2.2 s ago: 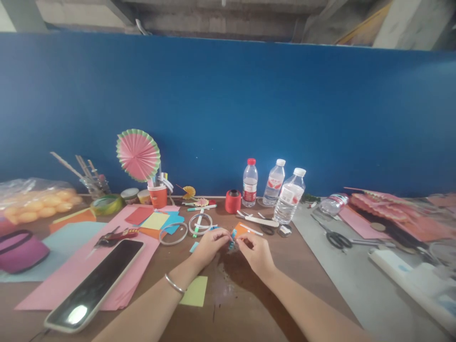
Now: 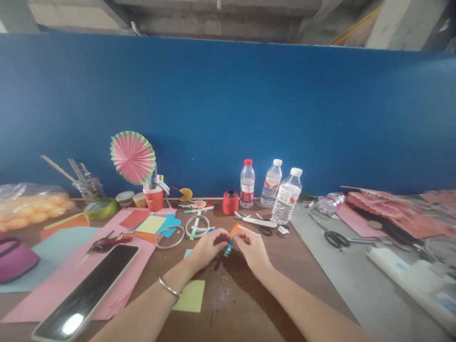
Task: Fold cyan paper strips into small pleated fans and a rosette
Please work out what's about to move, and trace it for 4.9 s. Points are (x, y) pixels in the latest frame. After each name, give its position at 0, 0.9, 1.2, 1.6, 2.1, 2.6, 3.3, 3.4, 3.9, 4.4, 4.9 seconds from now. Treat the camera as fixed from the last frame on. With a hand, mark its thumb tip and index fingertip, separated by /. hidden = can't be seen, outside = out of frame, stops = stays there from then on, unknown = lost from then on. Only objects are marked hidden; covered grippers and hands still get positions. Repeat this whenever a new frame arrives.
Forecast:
small pleated cyan paper strip: (230, 245) (231, 244) (231, 244) (230, 242) (233, 241) (235, 238) (235, 239) (235, 238) (232, 243) (229, 239) (226, 233)
left hand: (227, 244)/(232, 241) (231, 247)/(234, 242) (232, 245)/(234, 238) (238, 242)/(237, 244) (241, 244)/(241, 254) (237, 250)/(239, 251) (232, 239)/(237, 239) (233, 241)/(238, 240) (234, 238)/(236, 239) (232, 238)/(233, 238) (230, 236)/(227, 232)
right hand: (235, 237)/(234, 241) (235, 237)/(234, 241) (237, 234)/(238, 239) (238, 234)/(240, 240) (241, 236)/(242, 241) (244, 234)/(244, 239) (239, 236)/(240, 242) (239, 237)/(240, 242) (238, 237)/(239, 242) (237, 237)/(236, 236) (237, 238)/(235, 243)

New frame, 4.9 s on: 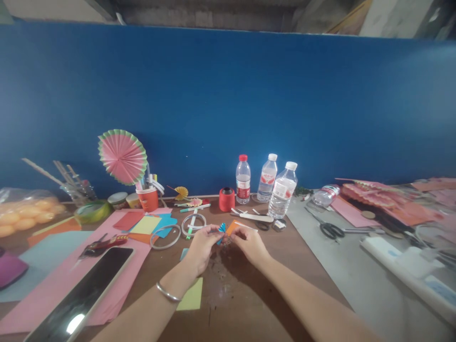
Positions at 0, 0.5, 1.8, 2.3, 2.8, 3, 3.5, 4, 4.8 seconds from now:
small pleated cyan paper strip: (222, 231) (234, 249) (220, 229) (219, 230) (218, 231) (224, 241) (228, 239) (221, 231) (228, 240)
left hand: (226, 233)/(223, 230) (228, 247)/(232, 249) (222, 231)/(213, 229) (218, 247)/(218, 245) (221, 233)/(210, 232) (226, 244)/(217, 237) (221, 240)/(216, 237) (223, 233)/(212, 231) (222, 241)/(216, 239)
right hand: (233, 235)/(231, 240) (233, 238)/(239, 244) (233, 240)/(232, 245) (228, 245)/(230, 254) (233, 241)/(234, 249) (234, 238)/(235, 243) (230, 247)/(231, 256) (231, 246)/(233, 254) (227, 250)/(229, 258)

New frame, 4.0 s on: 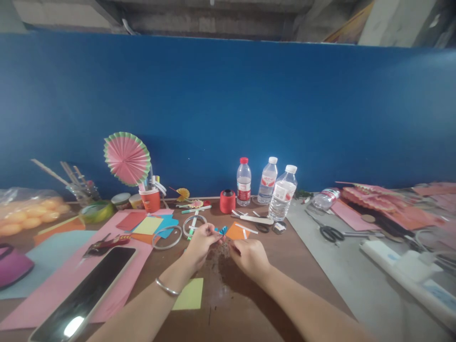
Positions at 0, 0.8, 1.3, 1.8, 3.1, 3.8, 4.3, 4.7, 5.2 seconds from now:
small pleated cyan paper strip: (222, 232) (229, 241) (222, 231) hidden (232, 239) (230, 239) (226, 241) (230, 239) (228, 231)
left hand: (224, 234)/(213, 232) (223, 242)/(217, 240) (224, 235)/(214, 233) (223, 246)/(219, 243) (228, 240)/(227, 241) (229, 239)/(229, 240) (228, 235)/(229, 239) (229, 239)/(229, 242) (223, 232)/(223, 236)
right hand: (232, 247)/(234, 255) (228, 251)/(230, 259) (230, 240)/(230, 248) (228, 249)/(229, 257) (230, 242)/(229, 241) (236, 237)/(232, 237) (236, 237)/(232, 237) (236, 238)/(232, 237) (233, 240)/(232, 230)

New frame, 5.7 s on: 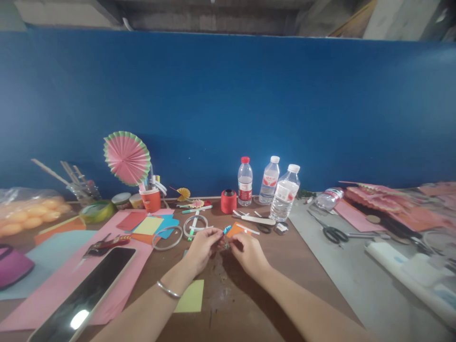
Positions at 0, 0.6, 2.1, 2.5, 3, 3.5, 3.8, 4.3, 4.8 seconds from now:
left hand: (224, 233)/(224, 237) (223, 232)/(222, 235) (231, 238)/(230, 239) (230, 237)/(230, 240) (232, 241)/(234, 238) (232, 240)/(233, 236) (230, 239)/(231, 235) (232, 239)/(232, 236) (233, 242)/(233, 237)
right hand: (235, 244)/(229, 245) (239, 239)/(235, 240) (235, 241)/(231, 247) (233, 241)/(231, 252) (235, 244)/(235, 254) (236, 243)/(237, 251) stops

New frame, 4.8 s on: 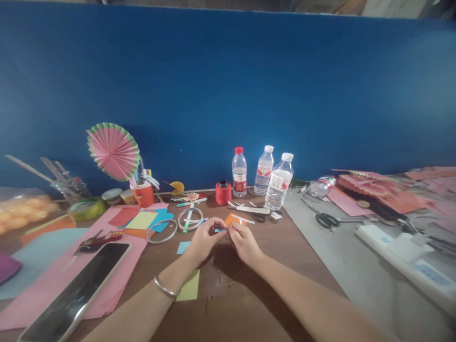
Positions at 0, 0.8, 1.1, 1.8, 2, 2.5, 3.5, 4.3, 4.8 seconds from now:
right hand: (230, 230)/(234, 239) (223, 229)/(223, 231) (223, 230)/(224, 233) (224, 234)/(223, 235) (225, 234)/(223, 236) (226, 231)/(226, 236) (227, 235)/(227, 238) (227, 234)/(226, 238) (228, 228)/(229, 232)

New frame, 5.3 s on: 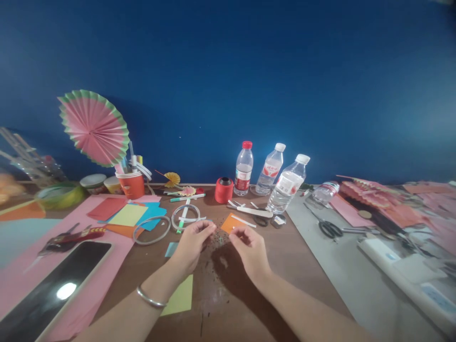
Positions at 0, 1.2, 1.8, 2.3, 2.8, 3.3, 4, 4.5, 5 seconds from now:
left hand: (217, 226)/(215, 232) (225, 237)/(226, 237) (224, 235)/(223, 237) (225, 237)/(227, 241) (225, 239)/(224, 232) (226, 240)/(224, 244) (224, 236)/(225, 241) (222, 237)/(223, 241) (225, 238)/(228, 240)
right hand: (232, 235)/(232, 235) (234, 233)/(234, 235) (232, 233)/(233, 235) (228, 235)/(227, 237) (228, 240)/(228, 234) (228, 240)/(227, 235) (229, 240)/(228, 236) (231, 239)/(221, 235) (229, 235)/(226, 244)

